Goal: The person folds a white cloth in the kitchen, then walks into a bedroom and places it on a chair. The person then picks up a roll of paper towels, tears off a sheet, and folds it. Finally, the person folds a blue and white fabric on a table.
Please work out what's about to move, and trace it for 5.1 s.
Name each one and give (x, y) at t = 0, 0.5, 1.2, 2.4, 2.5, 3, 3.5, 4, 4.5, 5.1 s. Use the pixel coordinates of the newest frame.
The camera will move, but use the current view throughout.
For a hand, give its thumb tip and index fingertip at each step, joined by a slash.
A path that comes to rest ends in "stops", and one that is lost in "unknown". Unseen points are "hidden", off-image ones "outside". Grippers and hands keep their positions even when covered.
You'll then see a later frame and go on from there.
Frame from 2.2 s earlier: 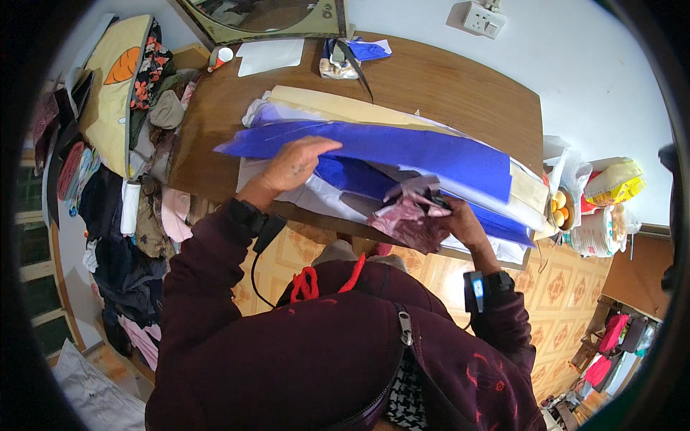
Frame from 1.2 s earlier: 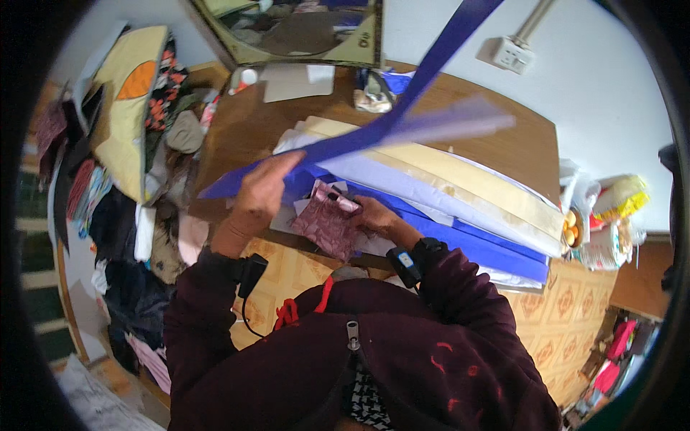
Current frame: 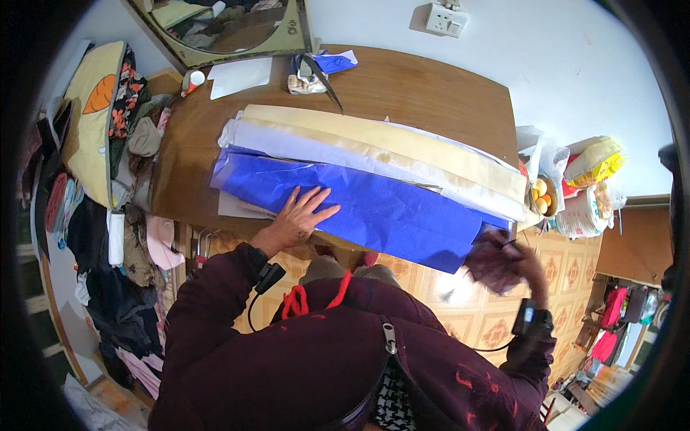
long folded blue sheet: (356, 205) (350, 204) (312, 196) stops
bunch of pink patterned fabric scraps: (496, 262) (463, 158) (358, 188) (361, 198) (361, 197) (361, 172) (350, 184) stops
stack of large white and cream paper sheets: (377, 153) (377, 153) (377, 153) (352, 145) (352, 141) (328, 102) (340, 151) (351, 145) (337, 151) (337, 151)
left hand: (314, 220)/(336, 206) (309, 217)/(332, 200) (317, 224)/(331, 205) (331, 236)/(349, 210) (332, 236)/(349, 209) (339, 208)/(349, 185) (340, 198)/(347, 179) (322, 213)/(332, 192) (311, 215)/(317, 191) (311, 217)/(316, 194)
right hand: (503, 255)/(501, 244) (484, 170)/(484, 147) (352, 227)/(353, 201) (385, 171)/(382, 156) (386, 165)/(384, 152) (397, 115)/(392, 99) (377, 169)/(370, 160) (378, 171)/(369, 152) (339, 98)/(347, 76) (346, 75)/(345, 69)

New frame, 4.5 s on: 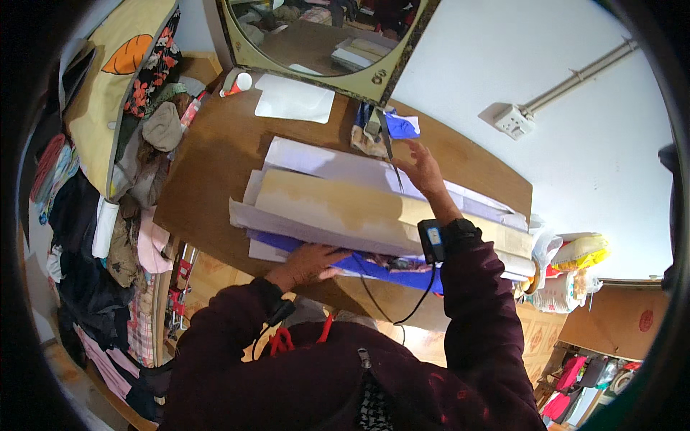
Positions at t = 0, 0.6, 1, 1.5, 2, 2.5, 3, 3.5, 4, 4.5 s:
long folded blue sheet: (356, 266) (356, 266) (356, 266) (356, 266) (356, 266) (356, 266) (361, 268) (386, 276) (411, 282) (408, 279)
stack of large white and cream paper sheets: (377, 215) (377, 215) (377, 215) (377, 215) (377, 215) (377, 215) (387, 220) (398, 225) stops
small blue and white scrap with black strip: (401, 126) (402, 125) (403, 135) (346, 297) hidden hidden hidden hidden hidden hidden
left hand: (339, 274)/(349, 252) (340, 278)/(349, 255) (339, 276)/(349, 254) (338, 272)/(348, 252) (343, 274)/(351, 252) (343, 273)/(352, 249) (335, 268)/(338, 252) (343, 271)/(354, 253) (314, 266)/(333, 250) (324, 273)/(344, 249)
right hand: (395, 164)/(407, 142) (400, 137)/(400, 129) (417, 140)/(415, 135) (358, 284)/(349, 280) (373, 155)/(372, 143) (375, 174)/(371, 169) (397, 289)/(394, 272) (431, 279)/(429, 269) (436, 286)/(432, 267) (424, 272)/(423, 253)

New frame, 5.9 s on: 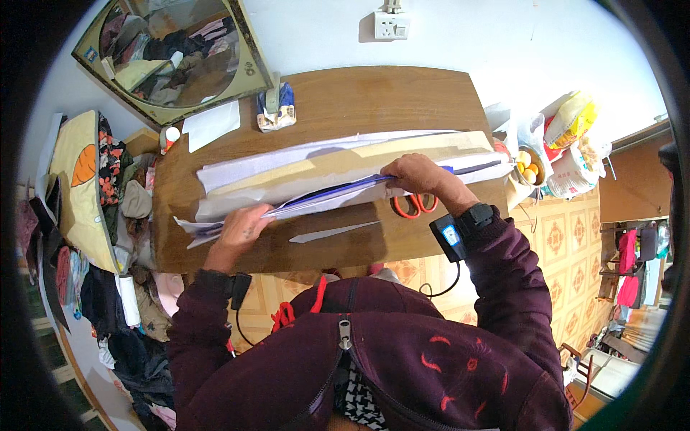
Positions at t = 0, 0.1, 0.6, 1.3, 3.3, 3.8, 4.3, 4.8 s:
long folded blue sheet: (336, 191) (335, 189) (339, 166) (410, 154) hidden hidden hidden hidden
stack of large white and cream paper sheets: (345, 178) (346, 181) (336, 179) (322, 179) (334, 162) (379, 150) (385, 148) (381, 144)
left hand: (270, 219)/(267, 211) (271, 217)/(266, 212) (281, 193)/(273, 197) (286, 194)/(277, 178) (293, 157)/(286, 150) (322, 167)/(322, 141) (330, 166)/(324, 145) (331, 141)/(322, 145)
right hand: (388, 182)/(388, 176) (391, 186)/(386, 176) (382, 166)/(378, 145) (375, 191)/(369, 171) (376, 171)/(363, 141) (363, 171)/(357, 143) (358, 181)/(365, 165) (348, 159)/(347, 153)

